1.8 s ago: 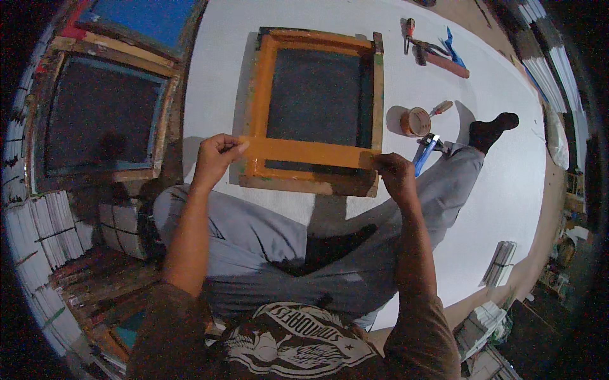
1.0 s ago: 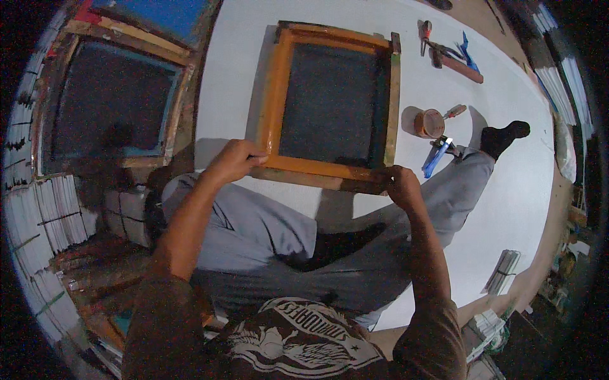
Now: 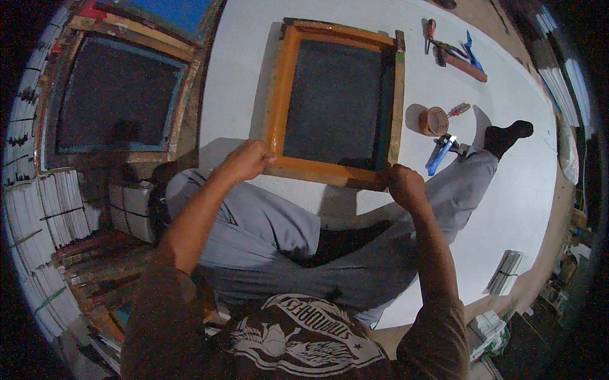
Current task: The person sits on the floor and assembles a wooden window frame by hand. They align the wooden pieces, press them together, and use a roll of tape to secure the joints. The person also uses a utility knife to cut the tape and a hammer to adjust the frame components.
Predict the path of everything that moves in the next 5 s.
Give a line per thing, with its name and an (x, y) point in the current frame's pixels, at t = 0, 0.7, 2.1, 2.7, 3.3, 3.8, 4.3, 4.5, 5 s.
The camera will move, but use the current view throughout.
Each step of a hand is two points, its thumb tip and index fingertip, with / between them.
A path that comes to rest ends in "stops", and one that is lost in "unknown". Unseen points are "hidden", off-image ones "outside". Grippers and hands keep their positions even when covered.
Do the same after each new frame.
shorter strip of brown tape: (328, 171) (327, 169) (328, 148) (325, 146) (340, 150) (325, 148) stops
left hand: (274, 158)/(267, 159) (275, 161)/(265, 162) (275, 145)/(279, 131) (277, 149)/(277, 122) (336, 125)/(317, 101) (310, 136)/(276, 100) (280, 126)/(266, 122) (277, 125)/(267, 122) (267, 116)/(262, 119)
right hand: (393, 179)/(386, 176) (391, 177)/(382, 175) (377, 157)/(373, 145) (385, 167)/(382, 146) (348, 122)/(364, 99) (370, 133)/(395, 111) (324, 138)/(372, 120) (351, 143)/(398, 132) (357, 152)/(384, 133)

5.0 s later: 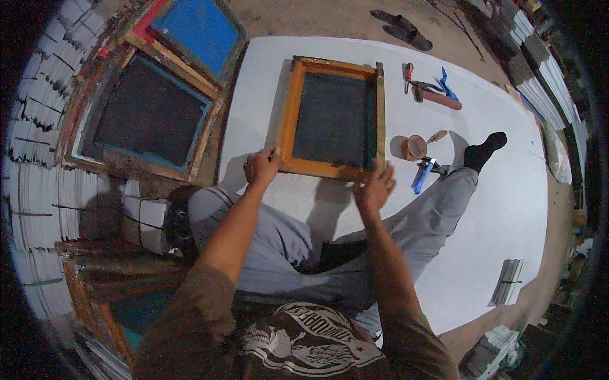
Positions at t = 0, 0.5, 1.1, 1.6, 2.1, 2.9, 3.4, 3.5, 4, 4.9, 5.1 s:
wooden screen frame with taped edges: (332, 119) (332, 119) (332, 119) (332, 119) (332, 119) (332, 119) (335, 118) (331, 116) (334, 118) (312, 114) (311, 117)
left hand: (277, 151)/(271, 155) (278, 167)/(275, 160) (266, 164)/(268, 164) (279, 164)/(276, 159) (274, 163)/(268, 163) (281, 156)/(274, 153) (274, 155)/(270, 161) (274, 155)/(272, 167) (274, 145)/(264, 148) (267, 152)/(259, 152) (260, 152)/(258, 161)
right hand: (352, 180)/(373, 162) (278, 163)/(290, 158) (288, 148)/(299, 153) (274, 150)/(293, 152) (280, 154)/(292, 151) (373, 189)/(385, 171) (373, 184)/(384, 167) (370, 184)/(380, 169) (355, 189)/(363, 177) (331, 160)/(335, 146) (329, 164)/(331, 155)

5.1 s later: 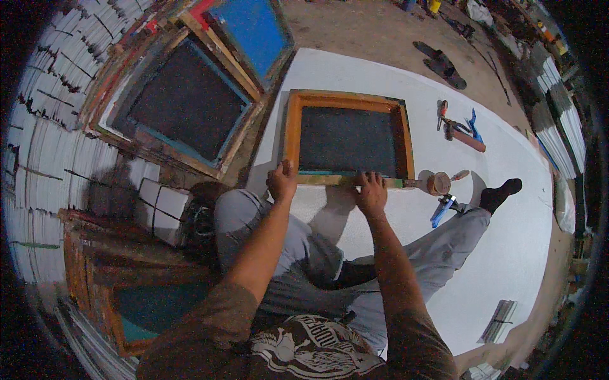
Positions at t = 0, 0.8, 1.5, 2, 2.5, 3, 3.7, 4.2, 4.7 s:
wooden screen frame with taped edges: (347, 137) (371, 156) (369, 156) (374, 162) stops
roll of brown tape: (438, 183) (438, 183) (439, 182) (447, 188) (408, 189) (380, 202) (375, 207) (367, 235) (364, 237)
left hand: (292, 162)/(287, 170) (305, 167)/(298, 172) (298, 168)/(287, 167) (339, 201)/(334, 182) (363, 184)/(359, 174) (371, 177)/(370, 168) (366, 180)/(366, 180) (358, 228)/(362, 209) (362, 221)/(360, 214)
right hand: (356, 185)/(361, 177) (365, 203)/(371, 193) (430, 193)/(439, 180) (443, 199)/(446, 193) (408, 202)/(408, 198) (391, 205)/(394, 197) (386, 209)/(389, 208) (367, 219)/(373, 221) (363, 225)/(378, 213)

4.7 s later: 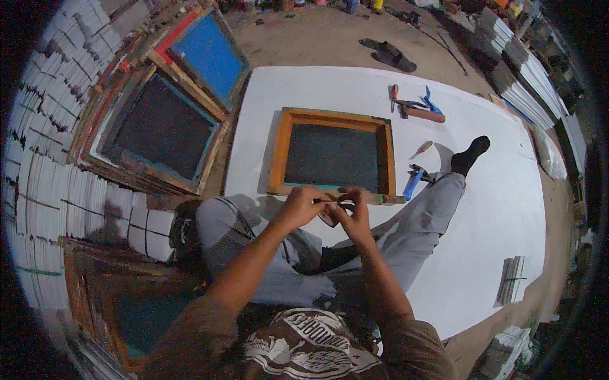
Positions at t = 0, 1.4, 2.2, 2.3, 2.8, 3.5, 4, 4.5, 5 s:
roll of brown tape: (330, 213) (415, 191) (419, 191) (419, 193) (418, 194) (413, 198) (418, 193) stops
longer strip of brown tape: hidden (338, 185) (342, 191) (342, 192) (341, 192) (336, 195) (333, 194) stops
left hand: (330, 204)/(328, 198) (269, 176)/(265, 178) (277, 182)/(271, 187) (278, 183)/(271, 188) (281, 184)/(273, 187) (278, 186)/(269, 187) stops
right hand: (331, 206)/(344, 194) (411, 196)/(415, 185) (412, 203)/(416, 187) (412, 203)/(416, 188) (412, 203)/(414, 193) (407, 206)/(407, 197) (379, 198)/(396, 179) (400, 174)/(406, 167) (408, 177)/(412, 172)

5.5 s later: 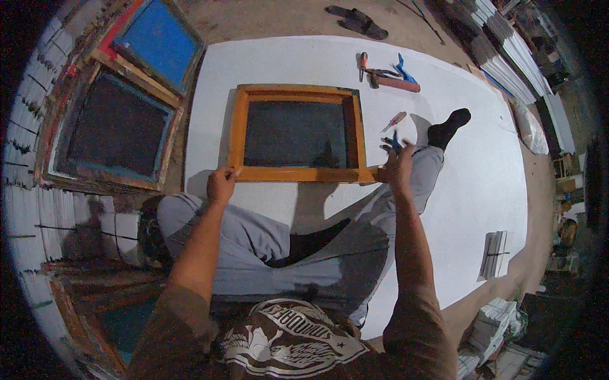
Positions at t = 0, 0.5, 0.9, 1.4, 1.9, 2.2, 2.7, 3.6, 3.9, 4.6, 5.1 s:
roll of brown tape: (384, 175) (384, 175) (384, 175) (384, 175) (387, 175) (395, 170) (399, 136) (392, 134) stops
blue utility knife: (395, 144) (367, 178) (365, 177) (370, 194) (381, 169) (390, 165) (397, 131) (370, 148) stops
longer strip of brown tape: (298, 175) (298, 174) (297, 174) (298, 173) (294, 168) (294, 160) (290, 162) (286, 164) (288, 151) stops
left hand: (236, 171)/(229, 172) (238, 169)/(229, 171) (238, 169)/(230, 171) (239, 168)/(231, 171) (233, 155)/(227, 157) (230, 143)/(224, 147) (220, 144)/(215, 146) (229, 152)/(223, 153) (221, 145)/(217, 145) stops
right hand: (390, 151)/(395, 142) (370, 184)/(365, 172) (369, 185)/(365, 173) (372, 200)/(374, 195) (381, 180)/(386, 171) (392, 176)/(397, 167) (388, 138)/(393, 132) (345, 174)/(349, 170) (361, 162)/(365, 162) (361, 158)/(362, 158) (360, 151)/(366, 150)

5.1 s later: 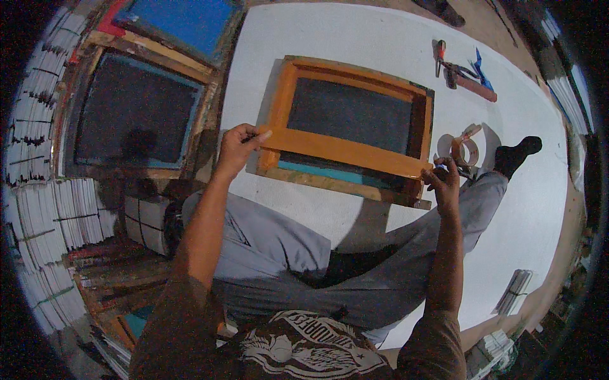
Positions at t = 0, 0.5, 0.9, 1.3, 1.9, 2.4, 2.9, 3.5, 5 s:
longer strip of brown tape: (345, 152) (347, 154) (345, 153) (344, 154) (298, 202) (267, 206) (261, 203) (260, 204) (252, 209)
left hand: (267, 134)/(261, 136) (271, 138)/(265, 136) (269, 138)/(263, 133) (266, 141)/(265, 135) (229, 181)/(229, 173) (228, 210)/(229, 200) (231, 219)/(232, 208) (233, 217)/(235, 207) (236, 214)/(239, 203)
right hand: (427, 168)/(434, 167) (428, 173)/(433, 174) (425, 177)/(424, 173) (421, 178)/(419, 172) (375, 217)/(375, 216) (292, 184)/(292, 162) (280, 177)/(282, 160) (283, 177)/(286, 160) (287, 193)/(285, 174)

